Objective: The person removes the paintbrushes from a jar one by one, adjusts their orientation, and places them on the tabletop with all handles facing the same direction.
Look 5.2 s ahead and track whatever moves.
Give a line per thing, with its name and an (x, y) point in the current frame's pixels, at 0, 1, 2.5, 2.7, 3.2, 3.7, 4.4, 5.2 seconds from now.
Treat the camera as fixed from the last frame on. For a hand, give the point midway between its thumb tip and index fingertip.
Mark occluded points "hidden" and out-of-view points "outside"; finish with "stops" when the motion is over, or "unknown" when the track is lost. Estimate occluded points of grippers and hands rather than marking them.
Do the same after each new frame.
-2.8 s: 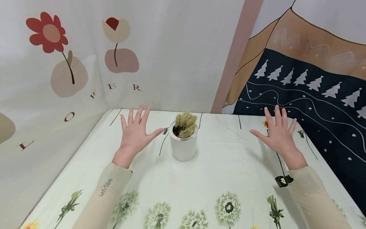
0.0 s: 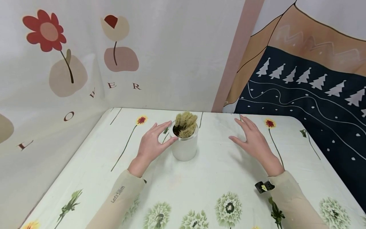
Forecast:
right hand: (229, 128) (216, 128) (195, 130) (194, 130) (189, 132) (184, 133) (184, 132) (191, 115)

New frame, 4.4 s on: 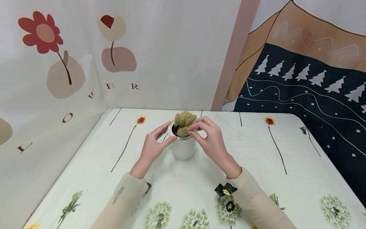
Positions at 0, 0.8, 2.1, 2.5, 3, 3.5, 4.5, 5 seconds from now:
orange-handled paintbrush: (184, 132) (187, 126) (207, 110) (211, 111) (214, 114) (215, 116) (216, 121) (216, 125)
right hand: (183, 132) (189, 115) (217, 90) (221, 91) (222, 94) (223, 97) (222, 103) (221, 105)

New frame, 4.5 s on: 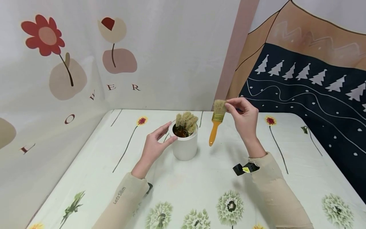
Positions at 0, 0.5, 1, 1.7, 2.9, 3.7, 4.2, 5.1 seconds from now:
orange-handled paintbrush: (217, 121) (210, 121) (211, 128) (212, 133) (211, 137) (211, 141) stops
right hand: (223, 103) (221, 105) (217, 108) (214, 114) (211, 123) stops

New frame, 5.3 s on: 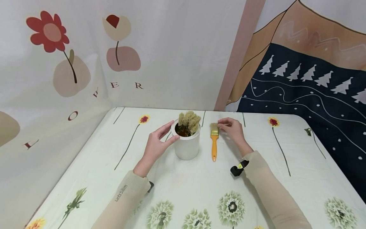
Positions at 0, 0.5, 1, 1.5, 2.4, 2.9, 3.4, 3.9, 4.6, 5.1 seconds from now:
orange-handled paintbrush: hidden hidden hidden hidden (193, 128) (193, 128) (193, 129) (193, 127) (197, 122) (200, 117)
right hand: (214, 123) (212, 125) (208, 126) (202, 126) (194, 126) (192, 129) (192, 129) (195, 123) (202, 112) (207, 104)

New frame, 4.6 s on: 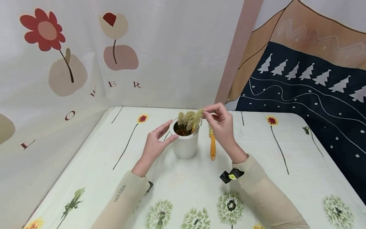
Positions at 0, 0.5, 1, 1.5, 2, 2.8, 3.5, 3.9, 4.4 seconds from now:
orange-handled paintbrush: (196, 122) (199, 116) (207, 109) (215, 110) (217, 114) (224, 124) (226, 134) (225, 137) (224, 144)
right hand: (200, 112) (206, 103) (215, 92) (223, 89) (226, 94) (228, 104) (226, 115) (223, 120) (223, 123)

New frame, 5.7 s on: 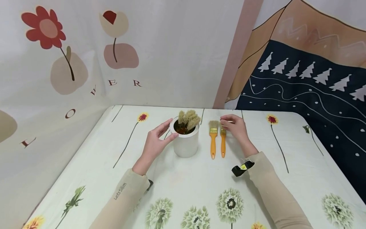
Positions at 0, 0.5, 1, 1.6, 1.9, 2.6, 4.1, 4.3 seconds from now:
right hand: (217, 119) (208, 119) (201, 118) (196, 119) (194, 120) (195, 123) (198, 112) (200, 110)

